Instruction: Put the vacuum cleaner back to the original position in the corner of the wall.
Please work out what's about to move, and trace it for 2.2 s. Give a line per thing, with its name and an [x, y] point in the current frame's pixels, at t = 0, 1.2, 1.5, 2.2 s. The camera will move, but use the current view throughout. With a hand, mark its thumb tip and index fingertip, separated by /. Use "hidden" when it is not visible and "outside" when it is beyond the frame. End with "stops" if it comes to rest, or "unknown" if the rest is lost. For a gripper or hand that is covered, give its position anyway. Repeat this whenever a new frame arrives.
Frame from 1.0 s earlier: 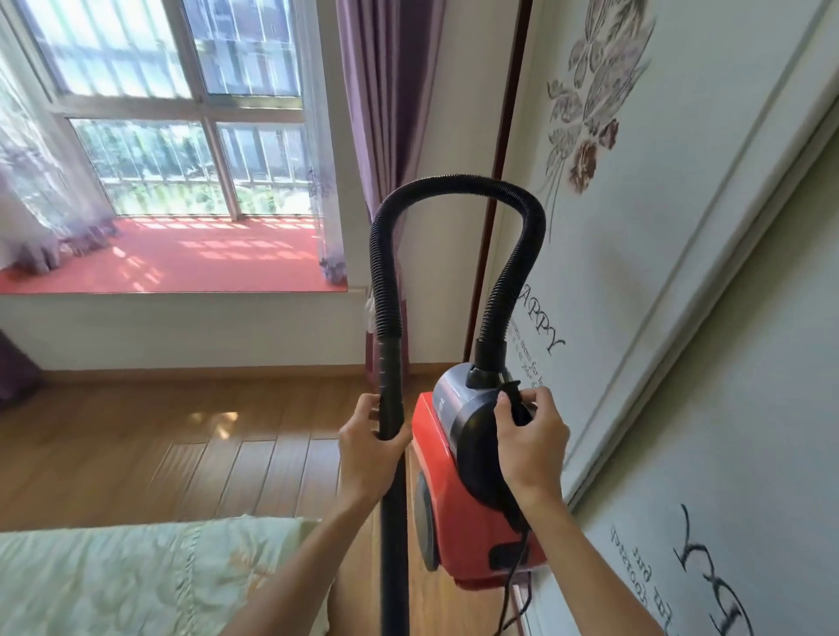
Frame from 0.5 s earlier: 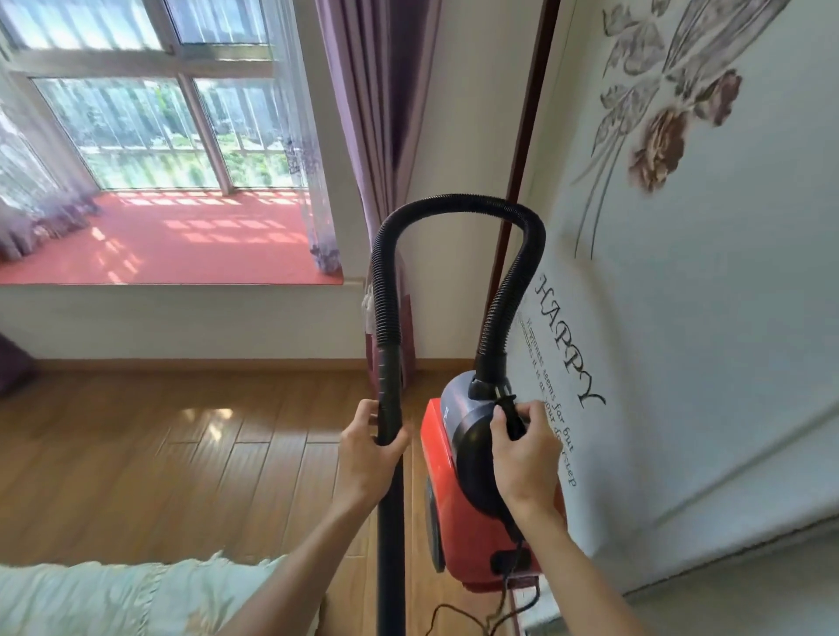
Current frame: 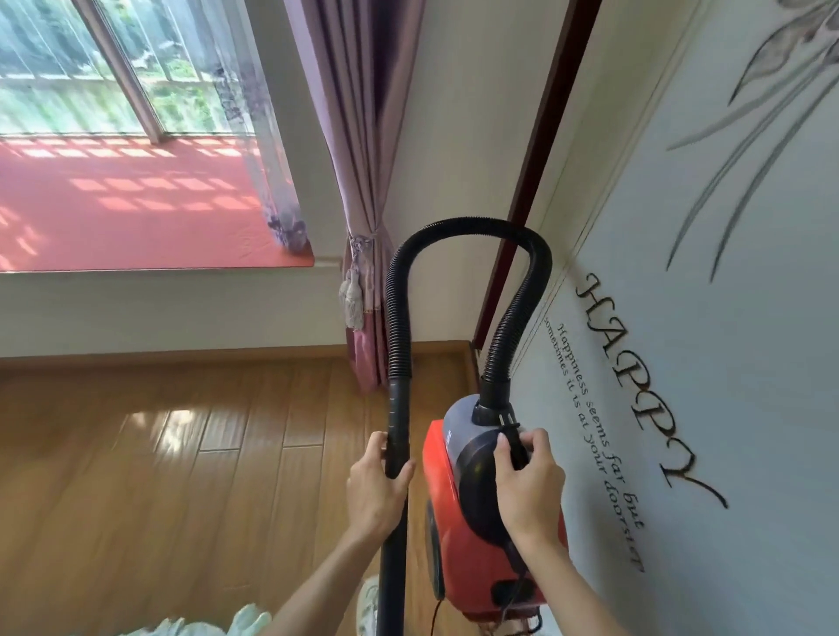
red and black vacuum cleaner with hose: [482, 505] [450, 452] [450, 456] [451, 462]
right hand: [502, 437]/[511, 446] [457, 430]/[462, 435] [457, 430]/[461, 434] [455, 422]/[460, 426]

